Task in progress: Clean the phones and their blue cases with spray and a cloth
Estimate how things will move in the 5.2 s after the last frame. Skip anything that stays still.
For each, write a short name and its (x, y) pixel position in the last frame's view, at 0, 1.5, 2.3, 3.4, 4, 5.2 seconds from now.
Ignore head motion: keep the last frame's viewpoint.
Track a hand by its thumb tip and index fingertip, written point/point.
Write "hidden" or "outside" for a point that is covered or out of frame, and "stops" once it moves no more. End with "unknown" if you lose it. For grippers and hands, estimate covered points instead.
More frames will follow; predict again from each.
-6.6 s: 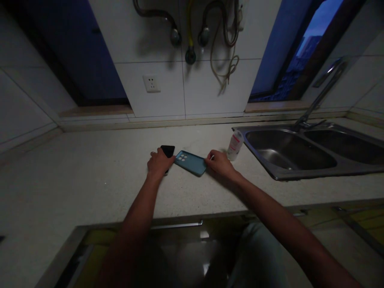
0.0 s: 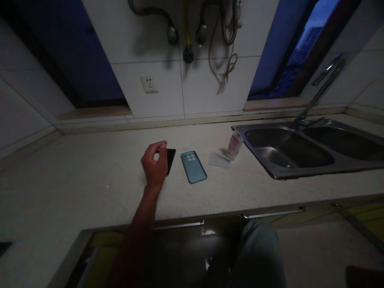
small white cloth: (220, 160) (220, 160) hidden (208, 155) (202, 158) (196, 162)
white cleaner bottle with pink label: (234, 146) (234, 146) (234, 146) (234, 146) (234, 146) (219, 147)
left hand: (160, 150)/(162, 145) (173, 161)/(178, 151) (184, 158)/(187, 149) (199, 158)/(198, 150) (203, 153)/(198, 164) (198, 154)/(196, 158)

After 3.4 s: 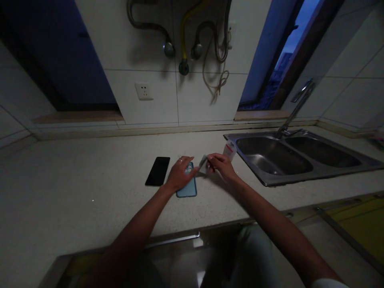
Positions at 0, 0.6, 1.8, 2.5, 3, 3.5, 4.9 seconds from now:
small white cloth: (204, 164) (199, 167) (192, 171) (198, 174) hidden hidden hidden
white cleaner bottle with pink label: (229, 151) (229, 151) (214, 156) (218, 155) (214, 156) (213, 159) (208, 158)
left hand: (196, 167)/(194, 158) (200, 163)/(194, 174) (195, 163)/(192, 167) (205, 154)/(206, 161) (205, 158)/(204, 166) (201, 162)/(202, 168) (193, 157)/(196, 162)
right hand: (208, 157)/(207, 161) (232, 152)/(230, 149) (221, 148)/(217, 150) (227, 147)/(219, 147) (223, 149)/(215, 149) (222, 151)/(218, 150) (215, 153)/(208, 155)

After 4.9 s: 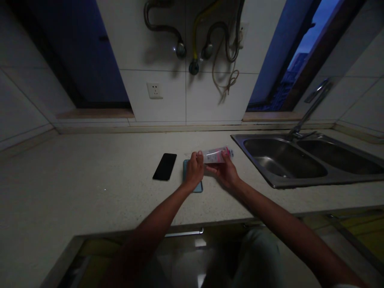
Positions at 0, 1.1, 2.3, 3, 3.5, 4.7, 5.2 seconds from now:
white cleaner bottle with pink label: (215, 156) (218, 153) (221, 159) (224, 160) (228, 154) (221, 165) (239, 151)
right hand: (223, 150)/(215, 152) (230, 148)/(222, 148) (217, 160)/(224, 157) (219, 159)/(223, 160) (229, 149)/(228, 152) (211, 165)/(217, 159) (231, 149)/(236, 149)

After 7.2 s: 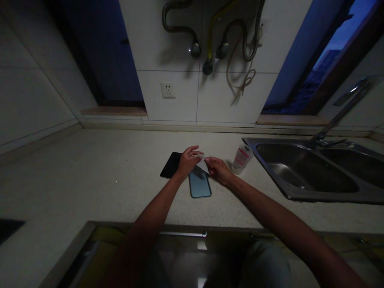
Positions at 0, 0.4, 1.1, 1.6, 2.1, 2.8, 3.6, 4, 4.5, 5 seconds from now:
blue phone case: (199, 180) (199, 180) (199, 180) (201, 177) (203, 173) (203, 173) (201, 172) (204, 177) (199, 171) (196, 168)
small white cloth: (202, 163) (204, 165) (213, 164) (210, 167) (212, 173) (213, 174) (211, 161) (203, 154) (197, 162) (199, 165)
left hand: (204, 158)/(199, 148) (205, 158)/(198, 148) (194, 160)/(190, 158) (188, 162)/(188, 156) (196, 153)/(195, 153) (199, 149)/(206, 156) (195, 150)/(205, 154) (195, 151)/(209, 154) (188, 150)/(200, 151) (187, 149)/(199, 149)
right hand: (206, 159)/(206, 163) (207, 159)/(209, 163) (216, 151)/(215, 154) (209, 155)/(210, 159) (204, 161)/(208, 161) (206, 160)/(208, 162) (208, 159)/(214, 152) (201, 172)/(196, 158) (196, 179)/(191, 178) (200, 179)/(201, 179)

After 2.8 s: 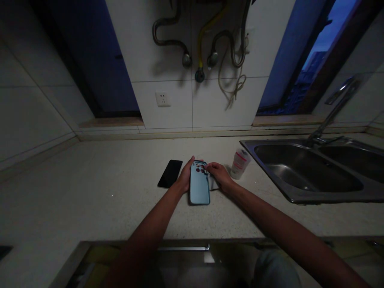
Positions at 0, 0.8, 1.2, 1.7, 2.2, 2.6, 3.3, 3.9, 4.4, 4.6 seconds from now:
blue phone case: (200, 182) (198, 180) (202, 185) (196, 179) (194, 176) (199, 181) (196, 178) (195, 180) (200, 182) (203, 187)
small white cloth: (212, 181) (209, 167) (201, 161) (195, 169) (197, 172) (202, 159) (192, 179) (201, 182) hidden hidden
left hand: (196, 156)/(203, 162) (192, 156)/(203, 161) (192, 158)/(206, 160) (185, 157)/(198, 157) (184, 156)/(196, 156) (191, 158)/(202, 159) (185, 156)/(199, 157) (185, 157)/(201, 160) (191, 157)/(204, 163) (198, 159)/(206, 170)
right hand: (204, 166)/(206, 169) (205, 165)/(211, 158) (199, 179)/(194, 165) (195, 187)/(189, 186) (199, 187)/(200, 187) (200, 179)/(194, 166) (197, 190)/(187, 181) (200, 196)/(198, 193) (204, 175)/(205, 176) (206, 169)/(207, 171)

